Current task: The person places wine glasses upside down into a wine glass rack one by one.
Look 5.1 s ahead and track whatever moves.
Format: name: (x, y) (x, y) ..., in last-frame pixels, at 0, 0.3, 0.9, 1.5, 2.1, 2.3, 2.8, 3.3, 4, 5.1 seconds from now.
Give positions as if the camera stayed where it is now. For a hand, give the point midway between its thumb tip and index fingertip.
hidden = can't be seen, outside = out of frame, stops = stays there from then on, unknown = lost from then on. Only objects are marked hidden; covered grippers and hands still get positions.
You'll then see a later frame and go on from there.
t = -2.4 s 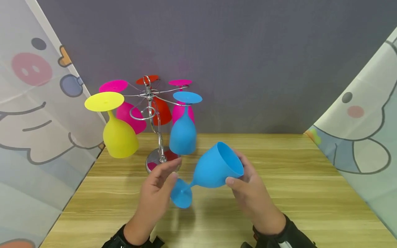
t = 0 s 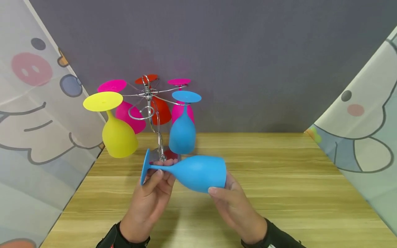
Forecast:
blue plastic wine glass: (189, 172) (190, 172) (190, 172) (186, 171) (176, 168) (177, 170) (191, 165) (204, 173) (204, 173) (206, 170)
left hand: (160, 168) (162, 169) (162, 168) (157, 167) (147, 165) (152, 164) (181, 158) (203, 158) (206, 158) (195, 178)

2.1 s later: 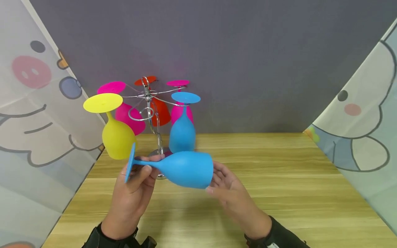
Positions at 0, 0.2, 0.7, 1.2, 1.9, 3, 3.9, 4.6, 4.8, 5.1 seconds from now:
blue plastic wine glass: (176, 168) (177, 170) (191, 165) (203, 173) (204, 173) (205, 170) (200, 166) (183, 148) (175, 144) (166, 140)
left hand: (147, 165) (152, 165) (181, 158) (203, 158) (206, 158) (194, 178) (189, 177) (169, 161) (162, 158) (153, 154)
right hand: (207, 178) (208, 177) (211, 175) (206, 177) (206, 180) (209, 180) (206, 178) (191, 159) (185, 157) (177, 153)

